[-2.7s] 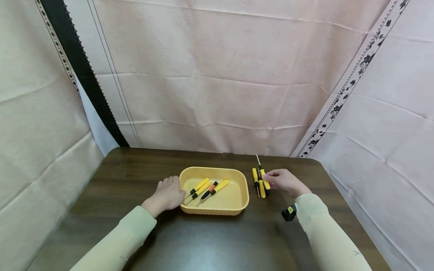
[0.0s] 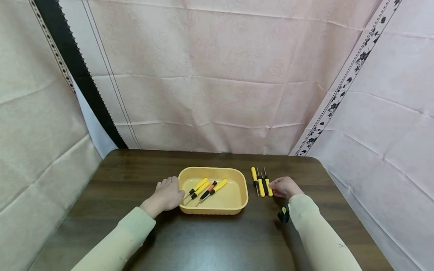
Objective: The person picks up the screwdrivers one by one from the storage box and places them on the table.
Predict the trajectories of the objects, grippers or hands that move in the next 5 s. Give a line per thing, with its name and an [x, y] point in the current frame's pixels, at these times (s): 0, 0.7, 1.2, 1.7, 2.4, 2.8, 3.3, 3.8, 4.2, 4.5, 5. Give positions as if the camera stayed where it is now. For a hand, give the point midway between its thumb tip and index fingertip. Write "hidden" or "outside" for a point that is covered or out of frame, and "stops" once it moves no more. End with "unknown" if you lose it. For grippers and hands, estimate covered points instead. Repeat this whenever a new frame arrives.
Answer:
yellow and black screwdriver: [214, 190] [214, 190] [214, 190] [214, 190] [215, 191] [216, 193] [220, 192] [219, 190] [228, 174] [245, 171] [271, 178]
right hand: [268, 186] [269, 181] [252, 164] [228, 174] [218, 184] [218, 186] [220, 187] [218, 182] [227, 165] [243, 162] [268, 169]

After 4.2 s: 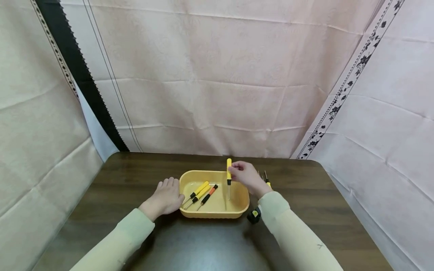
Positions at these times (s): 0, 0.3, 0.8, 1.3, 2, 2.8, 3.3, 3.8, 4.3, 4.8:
yellow and black screwdriver: [229, 178] [246, 174] [272, 182] [277, 187] [274, 188] [275, 187] [273, 186] stops
right hand: [228, 168] [244, 165] [269, 172] [273, 179] [272, 182] [273, 184] [272, 182] stops

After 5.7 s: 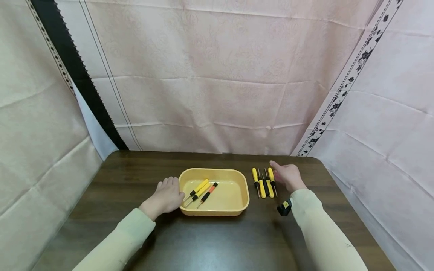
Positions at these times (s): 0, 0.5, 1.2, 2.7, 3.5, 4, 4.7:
orange and black screwdriver: [207, 195] [207, 195] [207, 195] [210, 194] [215, 182] [233, 174] [269, 174]
right hand: [272, 165] [248, 160] [215, 180] [211, 192] [216, 174] [230, 166] [266, 167]

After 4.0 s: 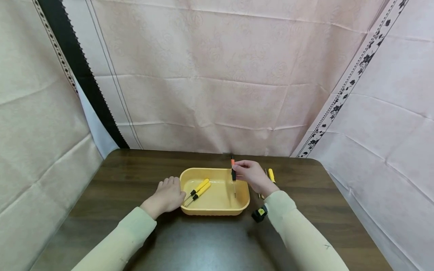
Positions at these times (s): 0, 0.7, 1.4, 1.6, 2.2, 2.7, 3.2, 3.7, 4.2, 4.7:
orange and black screwdriver: [234, 174] [270, 175] [280, 182] stops
right hand: [232, 166] [267, 168] [277, 175] [278, 176] [276, 178] stops

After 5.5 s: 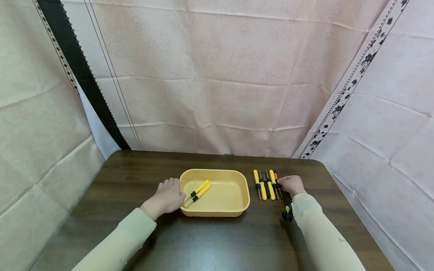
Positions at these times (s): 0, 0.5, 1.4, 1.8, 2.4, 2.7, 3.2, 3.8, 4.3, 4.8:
yellow and black screwdriver: [197, 196] [197, 196] [197, 196] [197, 196] [197, 196] [197, 196] [198, 196] [200, 197] [212, 197] [213, 197]
right hand: [277, 182] [276, 182] [278, 170] [257, 160] [221, 172] [211, 181] [205, 187] [205, 190] [212, 189] [212, 190]

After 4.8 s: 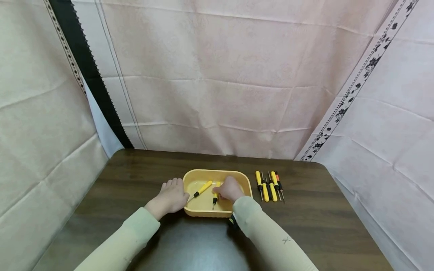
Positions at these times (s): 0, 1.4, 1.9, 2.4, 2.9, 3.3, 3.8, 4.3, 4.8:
yellow and black screwdriver: [216, 197] [229, 184] [248, 180] [274, 177] [286, 186] stops
right hand: [215, 190] [228, 173] [247, 168] [272, 167] [285, 177] [284, 180] stops

